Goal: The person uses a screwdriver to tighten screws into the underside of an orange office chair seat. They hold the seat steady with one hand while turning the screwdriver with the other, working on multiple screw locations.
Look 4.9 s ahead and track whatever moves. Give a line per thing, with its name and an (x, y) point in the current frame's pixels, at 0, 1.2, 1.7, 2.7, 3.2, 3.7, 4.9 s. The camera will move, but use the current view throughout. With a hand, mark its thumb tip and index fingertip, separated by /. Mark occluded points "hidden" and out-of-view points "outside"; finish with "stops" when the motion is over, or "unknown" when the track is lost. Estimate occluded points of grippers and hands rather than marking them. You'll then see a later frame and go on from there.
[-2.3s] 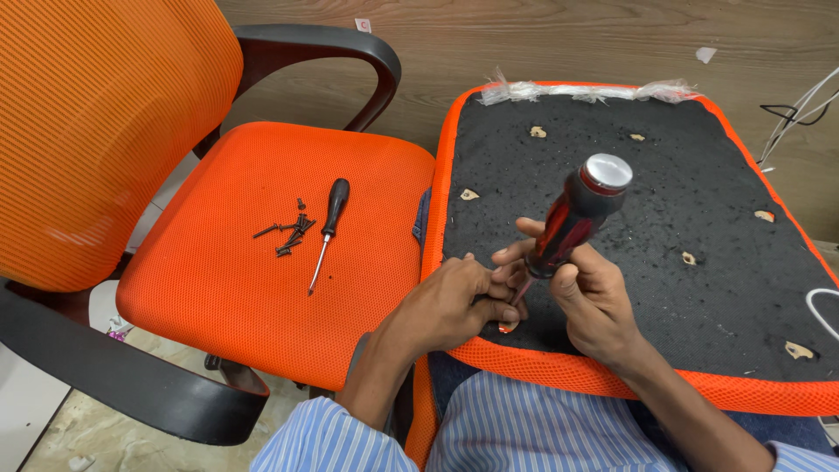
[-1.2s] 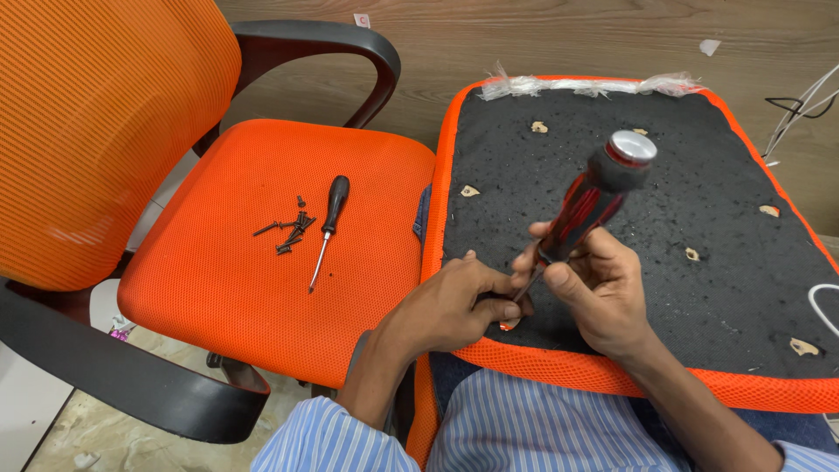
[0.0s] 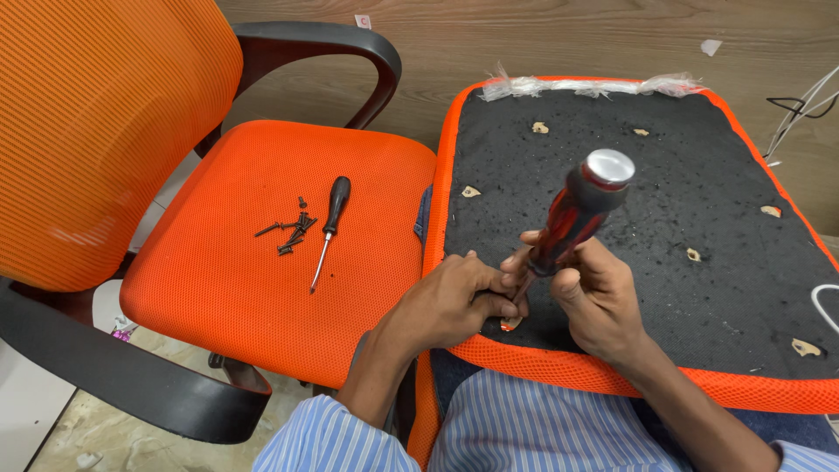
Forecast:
large red and black screwdriver with silver cap: (566, 226) (600, 216) (590, 220) (549, 221) (580, 224) (593, 226) (566, 216)
left hand: (516, 304)/(514, 317) (517, 302)/(526, 312) (520, 313)/(510, 321) (504, 304)/(518, 320) (521, 311)/(515, 321) (528, 321)/(514, 315) (519, 306)/(528, 314)
right hand: (561, 282)/(530, 241) (587, 258)/(536, 221) (564, 284)/(542, 240) (540, 279)/(542, 248) (549, 287)/(521, 235) (557, 287)/(546, 245) (561, 276)/(527, 223)

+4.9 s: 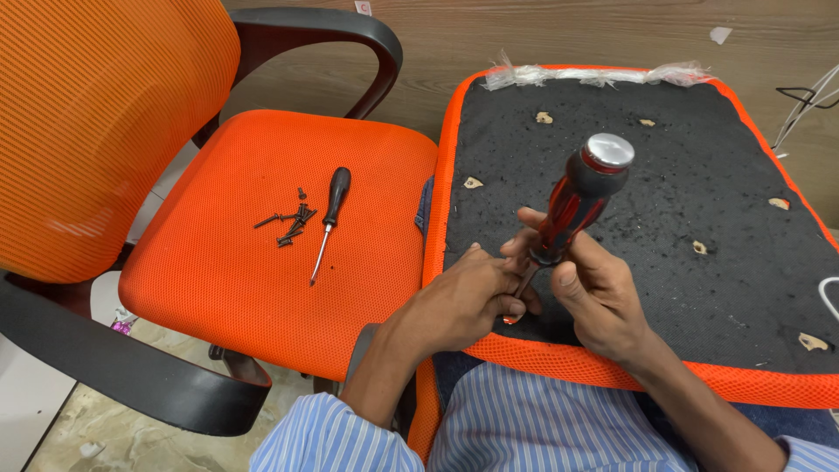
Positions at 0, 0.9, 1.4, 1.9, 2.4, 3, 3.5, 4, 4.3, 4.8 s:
large red and black screwdriver with silver cap: (569, 212) (577, 209) (576, 212) (578, 212) (567, 216) (593, 230) (559, 243) (560, 210) (557, 215) (588, 209)
left hand: (520, 303)/(530, 311) (521, 302)/(522, 315) (525, 325)/(516, 318) (525, 323)/(511, 322) (523, 311)/(520, 319) (530, 311)/(512, 321) (533, 313)/(526, 298) (512, 303)/(526, 309) (522, 324)/(526, 313) (522, 314)/(514, 317)
right hand: (564, 273)/(529, 220) (573, 255)/(532, 230) (561, 264)/(537, 238) (564, 263)/(537, 238) (556, 270)/(536, 234) (570, 288)/(519, 234) (533, 294)/(528, 258) (564, 264)/(521, 232) (537, 271)/(540, 235) (534, 272)/(537, 232)

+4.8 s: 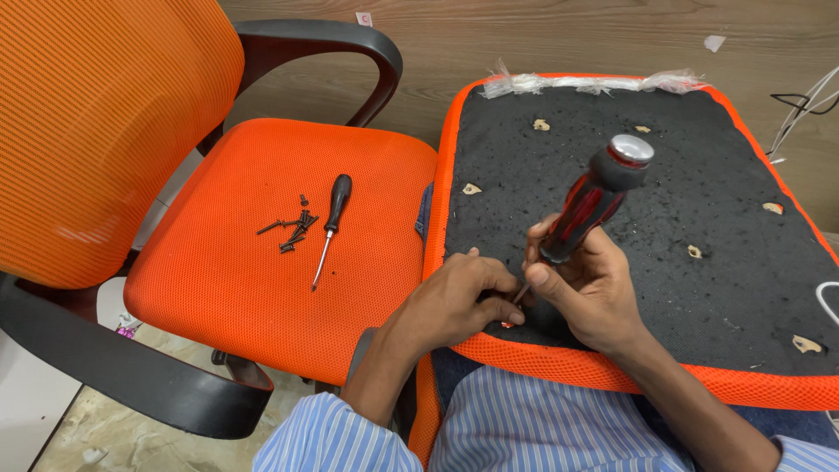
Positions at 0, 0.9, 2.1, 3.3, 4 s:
large red and black screwdriver with silver cap: (583, 212) (574, 226) (558, 218) (551, 216) (561, 229)
right hand: (531, 274)/(534, 235) (544, 283)/(542, 246) (549, 274)/(523, 237) (543, 275)/(522, 238) (527, 287)/(532, 244)

